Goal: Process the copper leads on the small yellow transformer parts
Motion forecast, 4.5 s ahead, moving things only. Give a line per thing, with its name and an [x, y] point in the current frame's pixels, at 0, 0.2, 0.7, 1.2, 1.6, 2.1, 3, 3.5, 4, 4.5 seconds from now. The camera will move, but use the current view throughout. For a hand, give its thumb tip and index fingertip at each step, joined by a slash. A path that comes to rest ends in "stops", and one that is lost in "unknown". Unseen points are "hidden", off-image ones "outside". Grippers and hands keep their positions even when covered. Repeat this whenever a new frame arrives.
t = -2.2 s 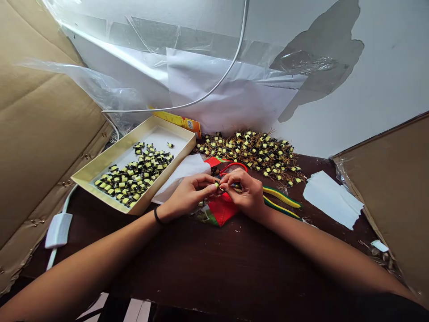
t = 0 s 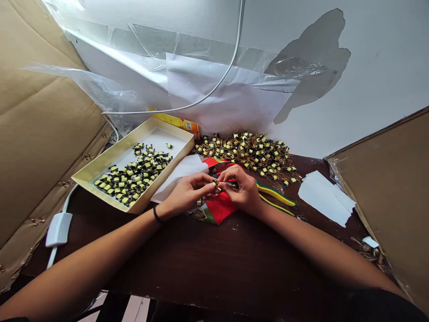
left hand: [219, 187]/[218, 186] [219, 187]/[219, 186] [220, 191]/[216, 192] [220, 188]/[217, 190] [220, 186]/[218, 185] [220, 190]/[216, 187] [221, 191]/[218, 189] [218, 187]/[216, 173] [214, 180]/[216, 179] [220, 189]/[213, 196]
right hand: [220, 182]/[224, 186] [220, 184]/[224, 187] [219, 189]/[219, 198] [221, 196]/[221, 202] [222, 182]/[222, 178] [219, 185]/[221, 182] [220, 185]/[220, 189] [215, 185]/[214, 176] [216, 182]/[214, 179] [213, 185]/[210, 183]

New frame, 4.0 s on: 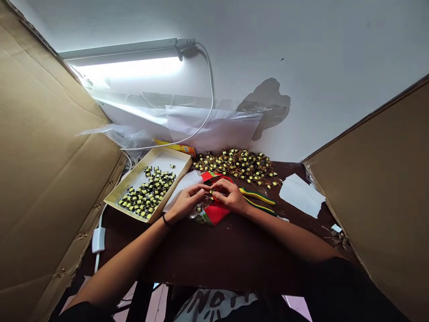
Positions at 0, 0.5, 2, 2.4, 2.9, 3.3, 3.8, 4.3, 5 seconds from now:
left hand: [209, 193]/[211, 191] [213, 199]/[210, 204] [208, 194]/[210, 193] [212, 197]/[212, 197] [210, 195]/[210, 200] [209, 195]/[210, 199] [210, 195]/[211, 196] [212, 196]/[211, 200] [210, 198]/[212, 192]

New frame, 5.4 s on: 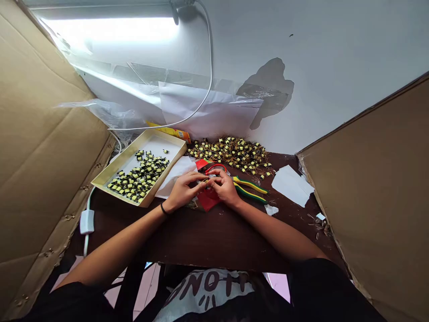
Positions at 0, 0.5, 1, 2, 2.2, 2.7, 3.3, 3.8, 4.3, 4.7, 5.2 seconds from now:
small yellow transformer with copper leads: [208, 182] [198, 171] [192, 169] hidden hidden hidden hidden hidden hidden hidden [198, 173]
red-handled scissors: [215, 171] [215, 171] [215, 171] [217, 193] [219, 192] [251, 196] [257, 201] [257, 201] [251, 190] [246, 189] [222, 173]
yellow and green pliers: [249, 188] [249, 188] [246, 185] [277, 188] stops
red and white plastic packet: [206, 194] [206, 194] [206, 194] [203, 192] [204, 191] [208, 187] [206, 187] [211, 183] [213, 182] [211, 184] [204, 188]
translucent white sheet: [175, 175] [175, 175] [175, 175] [170, 170] [170, 169] [171, 170] [165, 173] [168, 170] [172, 172] [168, 173] [168, 173]
left hand: [208, 183]/[209, 179] [196, 173]/[198, 172] [191, 170]/[192, 169] [196, 178]/[196, 178] [196, 178]/[196, 178] [193, 173]/[192, 172] [194, 177]/[192, 173] [193, 179]/[191, 174] [201, 182]/[199, 181] [198, 179]/[200, 179] [196, 174]/[198, 173]
right hand: [206, 181]/[209, 174] [205, 181]/[203, 178] [232, 190]/[228, 179] [226, 189]/[223, 176] [223, 189]/[217, 177] [255, 193]/[238, 180] [228, 183]/[219, 176] [238, 174]/[233, 167] [247, 187]/[242, 181] [245, 187]/[240, 177] [219, 175]/[214, 162]

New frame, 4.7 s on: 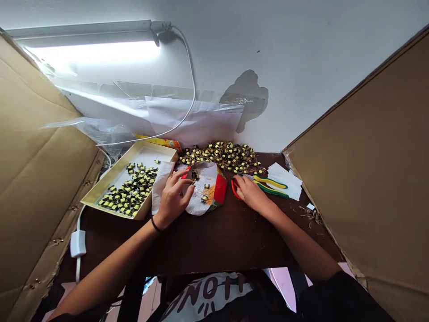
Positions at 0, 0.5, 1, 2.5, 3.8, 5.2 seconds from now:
red-handled scissors: [235, 187] [209, 172] [190, 177] [189, 187] [195, 184] [215, 179]
red and white plastic packet: [204, 188] [197, 193] stops
right hand: [238, 188]/[233, 179] [212, 179]/[205, 167] [190, 188]/[194, 174] [190, 183]/[196, 171] [188, 187]/[194, 170] [222, 179]/[216, 175]

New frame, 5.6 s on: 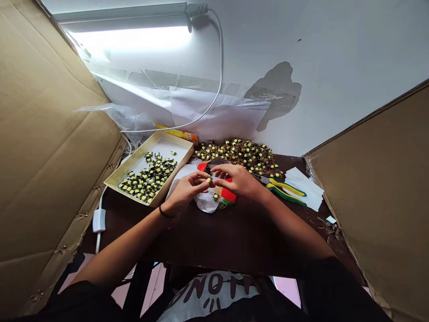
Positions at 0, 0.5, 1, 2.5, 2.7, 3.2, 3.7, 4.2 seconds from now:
small yellow transformer with copper leads: [209, 181] [204, 185] [202, 178] [203, 176] [204, 178] [205, 174] stops
left hand: [212, 183]/[208, 178] [209, 185]/[212, 176] [203, 173]/[201, 172] [202, 173]/[201, 177] [203, 178]/[204, 172] [205, 175]/[202, 172] [205, 170]/[208, 172] [209, 176]/[210, 173]
right hand: [216, 179]/[213, 174] [203, 188]/[200, 180] [205, 185]/[205, 176] [205, 179]/[200, 173] [203, 182]/[199, 175] [228, 177]/[223, 170] [235, 179]/[226, 171] [227, 176]/[217, 169]

